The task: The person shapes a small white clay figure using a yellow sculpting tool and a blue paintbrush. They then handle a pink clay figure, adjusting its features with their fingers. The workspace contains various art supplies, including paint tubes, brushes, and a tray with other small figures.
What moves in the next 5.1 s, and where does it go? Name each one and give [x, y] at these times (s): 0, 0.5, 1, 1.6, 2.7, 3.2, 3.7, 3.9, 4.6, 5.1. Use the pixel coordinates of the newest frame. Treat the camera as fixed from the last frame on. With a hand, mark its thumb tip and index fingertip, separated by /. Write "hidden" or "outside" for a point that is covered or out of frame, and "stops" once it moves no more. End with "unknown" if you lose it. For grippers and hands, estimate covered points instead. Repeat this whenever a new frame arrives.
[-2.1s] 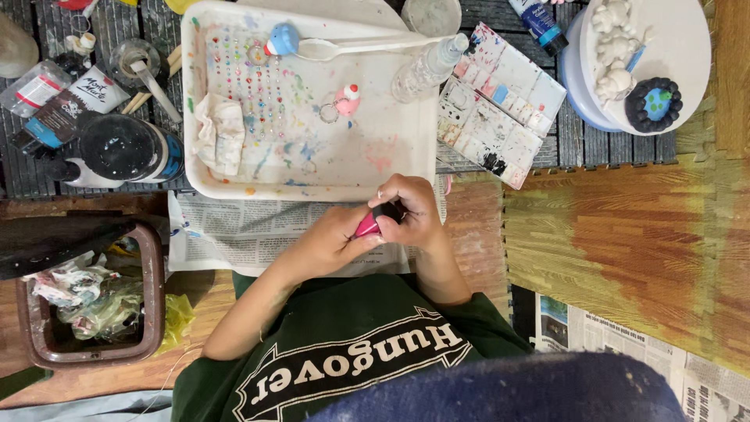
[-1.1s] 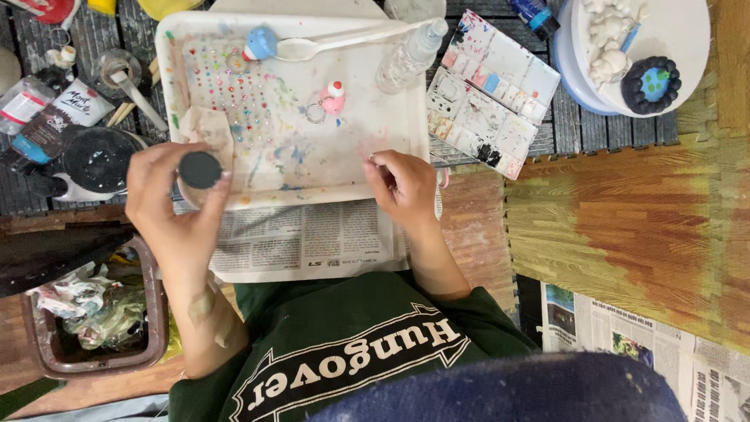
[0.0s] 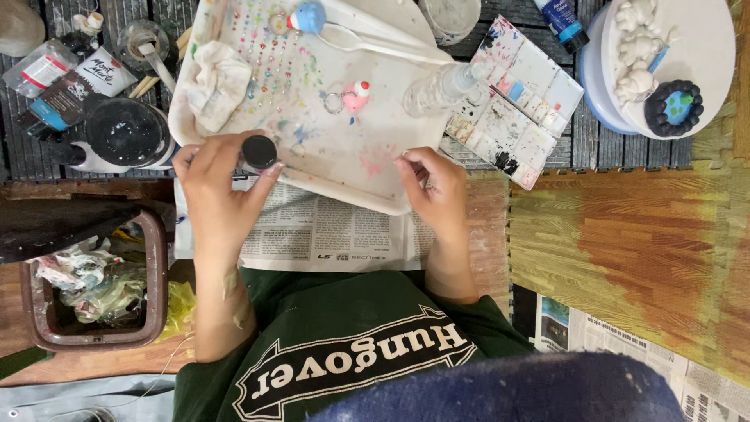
pink paint bottle with black cap: [258, 154] [250, 155] [257, 156] [252, 166] [109, 111] [10, 50] [81, 12] [99, 2] stops
paint-stained white tray: [314, 94] [312, 92] [300, 85] [301, 96] [325, 106] stops
left hand: [279, 167]/[255, 141] [277, 166]/[251, 136] [285, 171]/[260, 139] [284, 181]/[260, 148] [152, 124]/[116, 88] [88, 58]/[43, 35] unknown
right hand: [401, 160]/[404, 161] [411, 169]/[414, 167] [370, 210]/[373, 202] [414, 167]/[416, 161] [414, 152]/[420, 147] [418, 148]/[425, 140] [417, 148]/[423, 141] [414, 150]/[420, 143] [387, 175]/[387, 167] [372, 191]/[384, 205]

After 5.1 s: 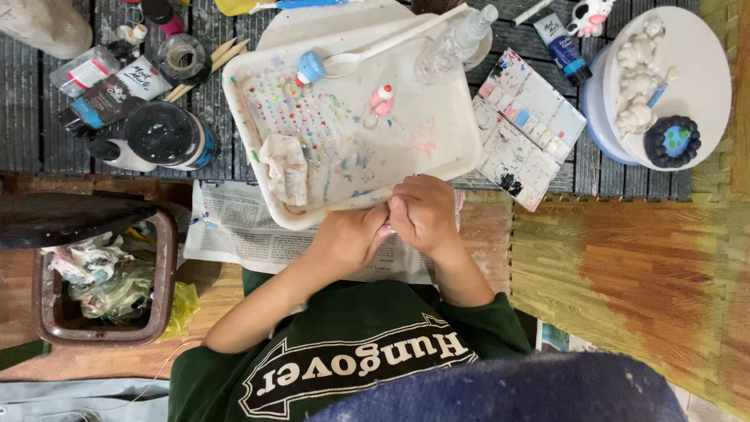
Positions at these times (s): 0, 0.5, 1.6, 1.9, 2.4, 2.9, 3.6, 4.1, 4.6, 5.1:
small translucent plastic piece: hidden hidden hidden hidden hidden hidden [285, 191] [306, 195] [326, 187] [372, 169]
left hand: [390, 231]/[385, 221] [376, 233]/[378, 236] [378, 248]/[370, 267] [375, 251]/[375, 271] [374, 238]/[388, 257] [338, 215]/[346, 217] [293, 193]/[295, 184] [322, 202]/[314, 175] [332, 192]/[322, 178] [368, 178]/[368, 161]
right hand: [392, 198]/[402, 212] [374, 230]/[387, 216] [380, 233]/[391, 233] [378, 239]/[389, 236] [374, 234]/[387, 226] [376, 186]/[382, 172] [375, 184]/[376, 165] [374, 187]/[379, 168] [368, 207]/[371, 182] [398, 207]/[408, 166]

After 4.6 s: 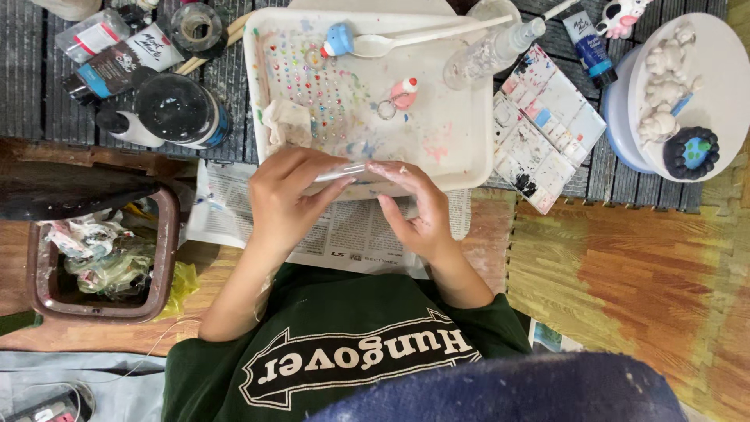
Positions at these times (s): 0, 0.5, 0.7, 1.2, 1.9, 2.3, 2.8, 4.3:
small translucent plastic piece: [342, 172] [391, 157] [398, 155] [397, 154] [387, 157] [385, 158] [384, 159] [392, 158]
left hand: [348, 178]/[340, 163] [386, 166]/[388, 149] [394, 164]/[395, 146] [386, 164]/[391, 147] [386, 166]/[388, 149] [389, 168]/[387, 149] [388, 171]/[388, 150] [379, 162]/[388, 152]
right hand: [383, 196]/[389, 170] [413, 198]/[427, 156] [423, 194]/[431, 149] [423, 190]/[424, 145] [418, 192]/[424, 146] [413, 199]/[426, 153] [450, 181]/[435, 145] [397, 167]/[408, 126]

